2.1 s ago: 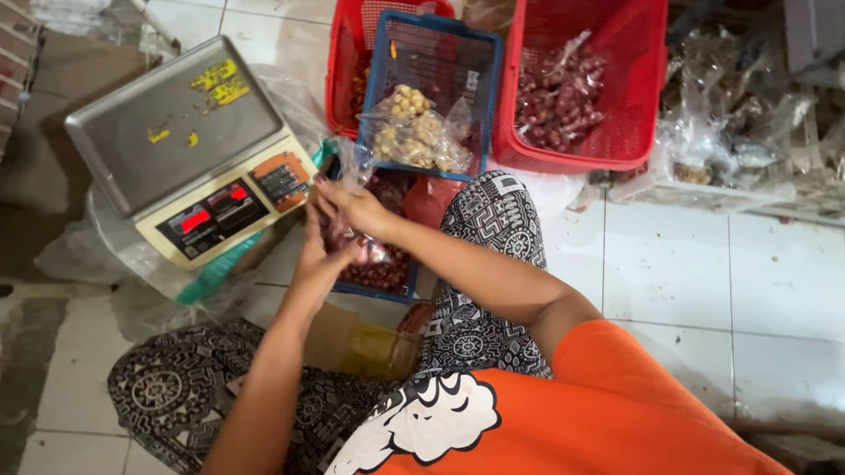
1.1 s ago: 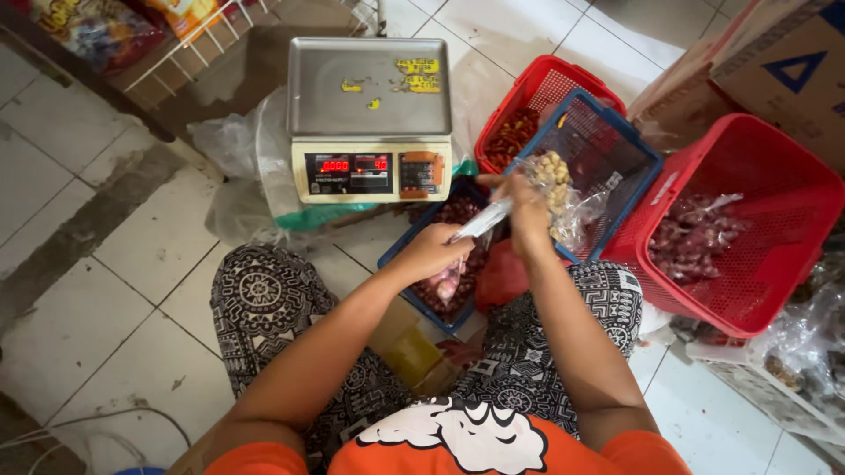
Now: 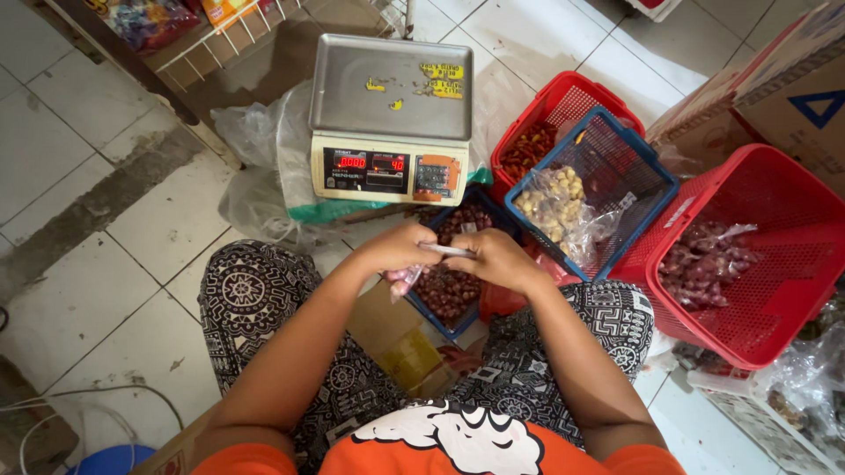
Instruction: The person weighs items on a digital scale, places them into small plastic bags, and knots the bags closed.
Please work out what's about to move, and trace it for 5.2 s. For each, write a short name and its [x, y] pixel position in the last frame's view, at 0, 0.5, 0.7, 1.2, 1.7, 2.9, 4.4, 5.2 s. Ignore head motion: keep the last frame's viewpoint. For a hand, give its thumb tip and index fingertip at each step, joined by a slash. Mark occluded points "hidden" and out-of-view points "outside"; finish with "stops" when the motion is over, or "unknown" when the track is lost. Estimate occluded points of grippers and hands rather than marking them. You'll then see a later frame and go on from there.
small plastic bag of shallots: [404, 274] [433, 251] [437, 244] [434, 222] [479, 240] [445, 234] [444, 239] [449, 239]
left hand: [436, 259]/[428, 263] [435, 240]/[428, 239] [435, 241]/[430, 238] [424, 207]/[425, 200] [446, 220]/[446, 216] [443, 222]/[437, 216] [440, 225]/[439, 218] [445, 228]/[444, 216]
right hand: [450, 268]/[452, 259] [476, 219]/[479, 239] [477, 209]/[476, 228] [453, 231]/[446, 233] [461, 239]/[458, 222] [448, 230]/[454, 219] [453, 231]/[446, 221] [455, 225]/[455, 218]

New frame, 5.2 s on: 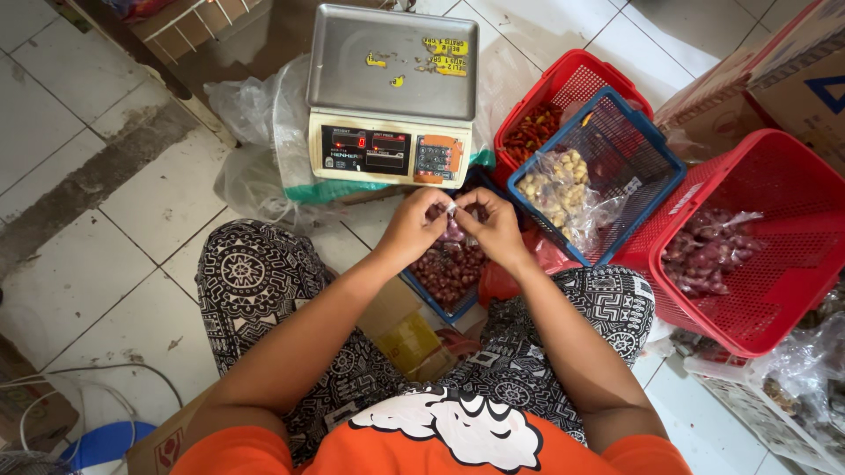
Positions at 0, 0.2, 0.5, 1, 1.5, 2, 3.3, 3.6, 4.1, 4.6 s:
small plastic bag of shallots: [452, 228] [452, 232] [454, 228] [456, 232] [453, 235] [459, 222] [445, 240] [448, 251] [468, 239] outside
left hand: [447, 217]/[447, 204] [446, 215]/[444, 204] [450, 215]/[452, 204] [457, 212]/[461, 205] [451, 207]/[453, 208] [448, 210]/[445, 205] [454, 196]/[468, 198] [439, 181]/[448, 192] [437, 179]/[444, 181] [454, 200]/[457, 202]
right hand: [457, 213]/[458, 206] [454, 211]/[458, 206] [459, 206]/[465, 205] [463, 211]/[470, 208] [458, 220]/[459, 210] [453, 215]/[457, 204] [446, 218]/[438, 215] [445, 224]/[437, 232] [466, 235]/[454, 228] [809, 204]/[817, 181]

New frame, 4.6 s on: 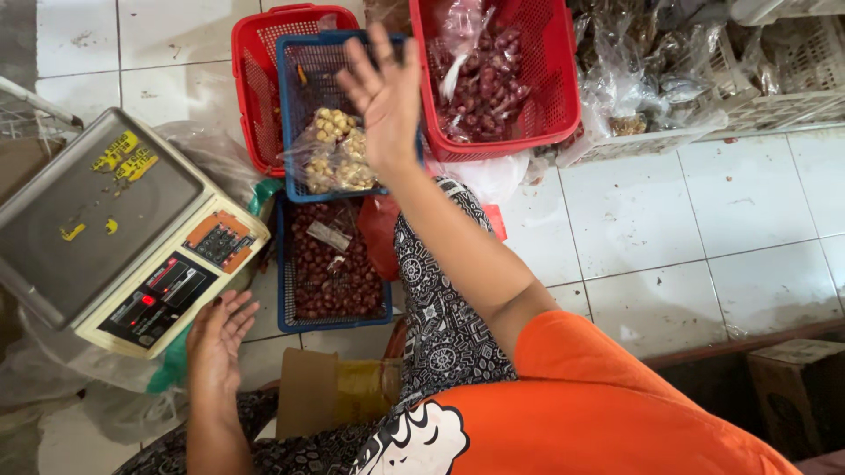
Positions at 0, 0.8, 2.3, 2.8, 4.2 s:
small plastic bag of candlenuts: [330, 127] [330, 127] [262, 174] hidden [116, 210]
left hand: [219, 302]/[231, 294] [227, 303]/[238, 295] [239, 306]/[240, 300] [216, 316]/[220, 311] [289, 343]/[280, 341]
right hand: [407, 61]/[412, 26] [284, 218]/[240, 176] [189, 141]/[190, 141] [203, 180]/[216, 177] [236, 257]/[189, 245]

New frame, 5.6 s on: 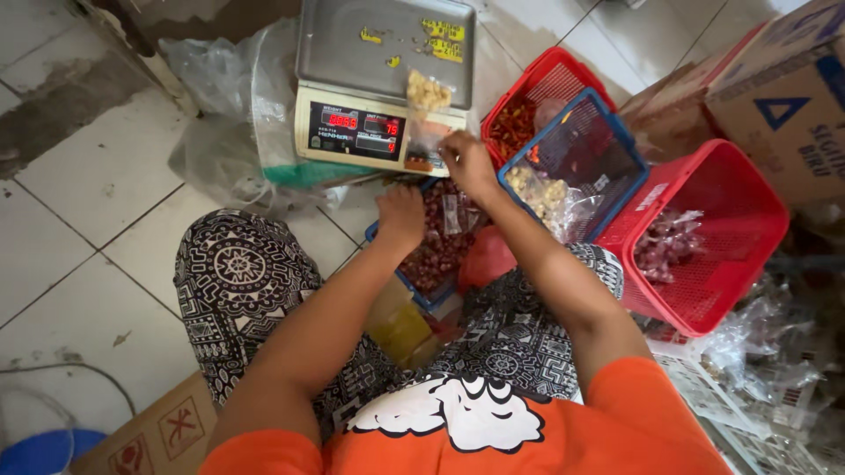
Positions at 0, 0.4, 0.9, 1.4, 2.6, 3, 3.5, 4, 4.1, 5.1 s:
small plastic bag of candlenuts: [426, 98] [424, 263] [422, 223] [420, 214] [483, 193] [469, 208] [454, 179] [471, 187] [464, 197] [457, 191]
left hand: [415, 217]/[410, 192] [459, 232]/[445, 202] [447, 202]/[446, 209] [423, 221]/[410, 216] [477, 171]/[481, 166] [466, 188]/[469, 182] [465, 171]/[468, 160] [488, 191]/[490, 182] [486, 179]/[483, 174] [466, 176]/[469, 164]
right hand: [444, 152]/[441, 148] [454, 196]/[447, 194] [503, 174]/[495, 150] [452, 227]/[448, 225] [489, 178]/[480, 171] [490, 194]/[484, 183] [475, 193]/[482, 172] [496, 186]/[499, 178] [492, 184]/[497, 178] [485, 183]/[487, 174]

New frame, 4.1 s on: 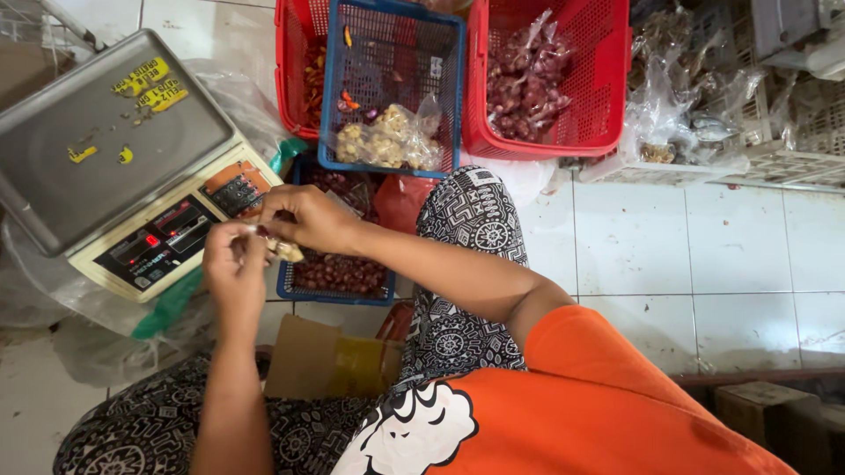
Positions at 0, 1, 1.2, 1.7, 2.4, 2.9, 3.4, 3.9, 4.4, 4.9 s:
small plastic bag of candlenuts: [277, 245] [266, 243] [275, 255] [274, 253] [247, 258] [273, 265] [297, 271] [292, 240] [506, 27] [518, 152]
left hand: [259, 231]/[252, 230] [256, 231]/[249, 219] [268, 237]/[257, 223] [255, 241]/[248, 230] [239, 227]/[236, 226] [280, 252]/[272, 252] [309, 273]/[297, 258] [293, 251]/[284, 225] [292, 246]/[273, 225] [290, 246]/[279, 235]
right hand: [268, 231]/[266, 223] [268, 230]/[257, 226] [265, 230]/[259, 211] [266, 218]/[274, 214] [252, 244]/[246, 229] [285, 253]/[276, 243] [272, 257]/[290, 255] [280, 279]/[287, 277] [437, 53]/[433, 41] [343, 158]/[341, 116]

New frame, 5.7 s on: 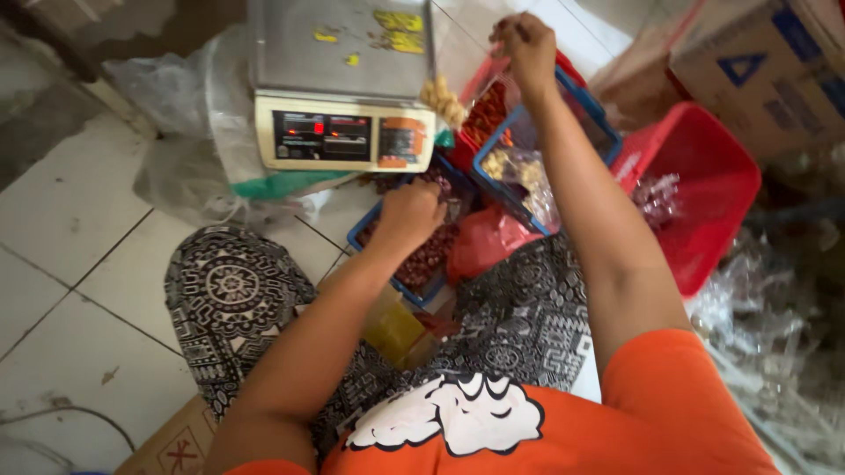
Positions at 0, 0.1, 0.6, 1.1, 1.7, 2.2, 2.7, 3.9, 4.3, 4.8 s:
small plastic bag of candlenuts: [445, 100] [428, 61] [386, 50] [386, 50] [384, 56] [448, 194] [455, 224] [440, 226] [448, 174] [460, 199]
left hand: [445, 203]/[431, 197] [442, 204]/[432, 195] [438, 214]/[431, 210] [423, 221]/[413, 213] [421, 210]/[419, 207] [449, 204]/[421, 166] [453, 203]/[453, 203] [453, 210]/[446, 208] [436, 174]/[434, 163] [463, 168]/[466, 164]
right hand: [508, 28]/[500, 29] [485, 5]/[477, 7] [440, 154]/[436, 147] [419, 184]/[414, 175] [388, 105]/[384, 112] [448, 167]/[439, 172] [498, 151]/[470, 140] [478, 167]/[478, 184] [480, 152]/[476, 159] [462, 174]/[454, 169]

